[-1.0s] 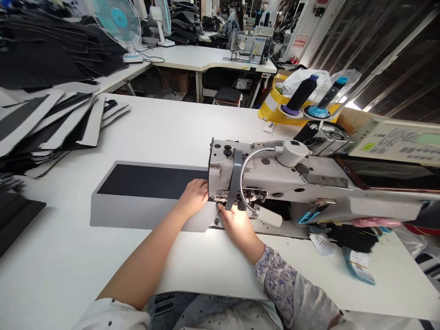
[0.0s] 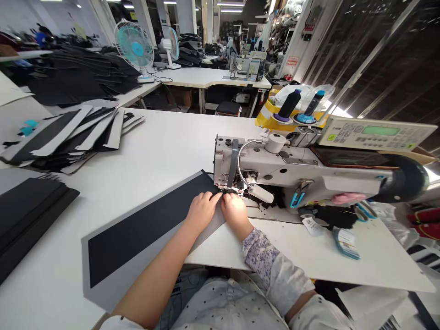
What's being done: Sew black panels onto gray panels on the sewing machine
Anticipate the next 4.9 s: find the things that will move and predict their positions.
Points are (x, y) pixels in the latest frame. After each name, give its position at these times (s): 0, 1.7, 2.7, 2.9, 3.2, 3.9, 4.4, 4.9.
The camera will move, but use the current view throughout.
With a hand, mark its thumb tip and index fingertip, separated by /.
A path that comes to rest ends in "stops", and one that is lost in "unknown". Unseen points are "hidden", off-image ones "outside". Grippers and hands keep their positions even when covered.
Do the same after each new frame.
gray panel with black band: (155, 240) (162, 200) (180, 242) (181, 238) (183, 226) (184, 221) (184, 219) (186, 206)
small black fabric tab: hidden hidden (247, 203) (246, 203) (249, 207) (223, 194) (225, 193) (227, 195)
left hand: (213, 203)/(218, 198) (208, 190)/(212, 196) (208, 202)/(216, 196) (210, 198)/(216, 193) (209, 190)/(211, 192) (215, 204)/(219, 198) (218, 201)/(222, 195) (216, 190)/(214, 191)
right hand: (223, 199)/(224, 201) (255, 200)/(253, 198) (247, 211)/(243, 206) (247, 208)/(245, 207) (246, 206)/(247, 212) (224, 196)/(223, 193) (226, 193)/(226, 194) (227, 195)/(226, 191)

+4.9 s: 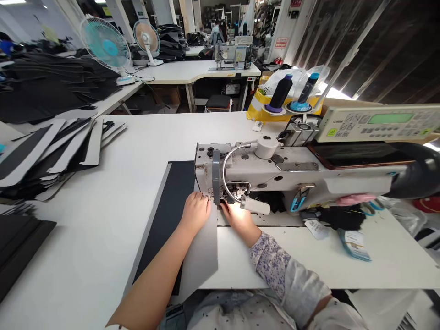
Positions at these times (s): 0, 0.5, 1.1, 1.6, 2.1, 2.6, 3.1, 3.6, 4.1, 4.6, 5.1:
gray panel with black band: (177, 225) (182, 219) (185, 215) (187, 232) (178, 222) (180, 221) (179, 208) (182, 209) (183, 206) (184, 203) (185, 191)
white printed label: hidden (315, 220) (317, 223) (238, 217) (211, 205) (213, 205) hidden hidden hidden hidden hidden
small black fabric tab: hidden hidden hidden hidden hidden hidden hidden (221, 217) (217, 204) (218, 204) hidden
left hand: (208, 201)/(208, 202) (208, 222)/(210, 212) (209, 222)/(210, 211) (229, 218)/(227, 226) (203, 203)/(201, 209) (209, 205)/(210, 204) (203, 198)/(206, 199) (213, 220)/(216, 222) (211, 211)/(215, 211) (212, 210)/(215, 207) (207, 209)/(208, 209)
right hand: (222, 205)/(220, 201) (315, 227)/(312, 223) (321, 228)/(315, 230) (244, 226)/(244, 229) (215, 225)/(212, 215) (235, 214)/(231, 211) unknown

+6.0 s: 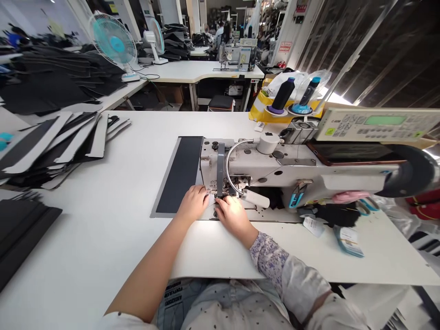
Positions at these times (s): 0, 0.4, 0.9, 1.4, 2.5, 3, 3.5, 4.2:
gray panel with black band: (190, 176) (167, 210) (168, 210) (169, 209) (171, 194) (174, 180) (168, 183) (147, 224)
small black fabric tab: hidden (180, 171) (178, 173) (180, 172) (182, 162) (183, 152) (179, 154) (145, 185)
white printed label: hidden (183, 184) (183, 185) (185, 184) (187, 173) (187, 162) (184, 164) (160, 191)
small black fabric tab: hidden (195, 182) (195, 183) (197, 182) (198, 171) (198, 161) (195, 162) (171, 181)
left hand: (207, 195)/(208, 194) (207, 209)/(218, 202) (212, 207)/(218, 204) (214, 235)/(221, 221) (207, 211)/(215, 210) (203, 196)/(210, 197) (203, 193)/(207, 191) (211, 205)/(216, 202)
right hand: (218, 208)/(215, 200) (218, 215)/(219, 218) (219, 219)/(224, 225) (225, 224)/(228, 229) (217, 218)/(217, 214) (217, 207)/(216, 201) (217, 205)/(219, 201) (215, 206)/(216, 208)

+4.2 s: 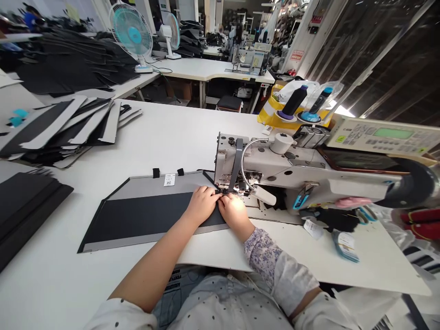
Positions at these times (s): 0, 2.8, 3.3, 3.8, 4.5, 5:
gray panel with black band: (155, 209) hidden hidden (198, 228) (154, 236) (154, 244)
small black fabric tab: (156, 172) hidden hidden (173, 226) (122, 245) (120, 254)
white printed label: (169, 180) hidden hidden (172, 245) (146, 228) (144, 234)
small black fabric tab: (181, 171) hidden hidden hidden (148, 210) (146, 216)
long gray fabric strip: hidden hidden outside (206, 190) (193, 253) (194, 258)

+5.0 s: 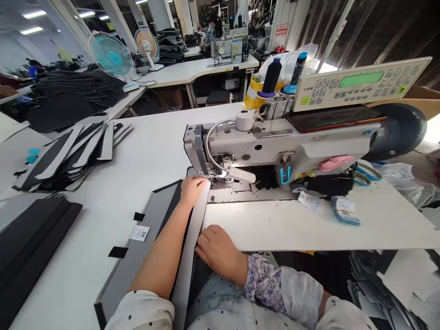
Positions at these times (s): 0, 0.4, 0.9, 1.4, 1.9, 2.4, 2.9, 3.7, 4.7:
gray panel with black band: (150, 240) (152, 243) (152, 242) (156, 241) (162, 233) (167, 223) (172, 207) (179, 187) (182, 165)
small black fabric tab: (118, 252) (121, 260) (123, 261) (125, 266) (133, 253) (139, 234) (148, 212) (159, 179) (168, 154)
white printed label: (140, 233) (143, 239) (144, 239) (147, 242) (152, 231) (156, 215) (162, 196) (171, 168) (176, 146)
small black fabric tab: (139, 216) (141, 222) (142, 222) (143, 225) (148, 216) (153, 202) (158, 186) (168, 160) (174, 140)
long gray fabric strip: (190, 247) (192, 248) (192, 247) (195, 253) (197, 250) (195, 248) (199, 233) (204, 191) (207, 188)
left hand: (205, 181)/(206, 181) (206, 182)/(206, 182) (206, 181)/(207, 182) (203, 191)/(212, 186) (203, 193)/(212, 187) (207, 200)/(211, 190) (207, 200)/(211, 190) (203, 201)/(210, 195) (203, 191)/(209, 186)
right hand: (197, 250)/(199, 248) (199, 261)/(200, 259) (202, 260)/(202, 258) (208, 256)/(205, 256) (211, 241)/(211, 244) (212, 225)/(210, 229) (215, 222)/(208, 221) (212, 226)/(208, 225) (216, 195)/(211, 191)

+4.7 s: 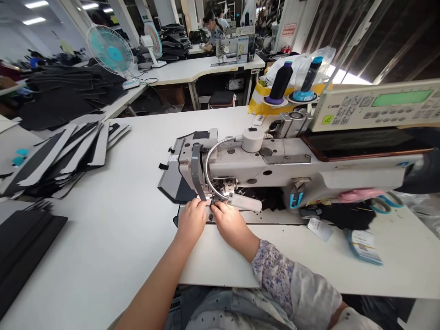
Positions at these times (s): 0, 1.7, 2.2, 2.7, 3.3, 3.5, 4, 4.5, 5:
gray panel with black band: (180, 172) (5, 142) (49, 161) stops
long gray fabric strip: (206, 197) hidden (61, 159) stops
plain gray fabric panel: hidden outside outside outside (159, 219) (168, 213) (169, 208) (170, 202) (172, 180)
left hand: (201, 209)/(209, 202) outside outside (76, 254)/(86, 245) (196, 227)/(199, 214) (199, 261)/(201, 252) (201, 249)/(203, 251) (199, 246)/(209, 239) (201, 210)/(207, 209)

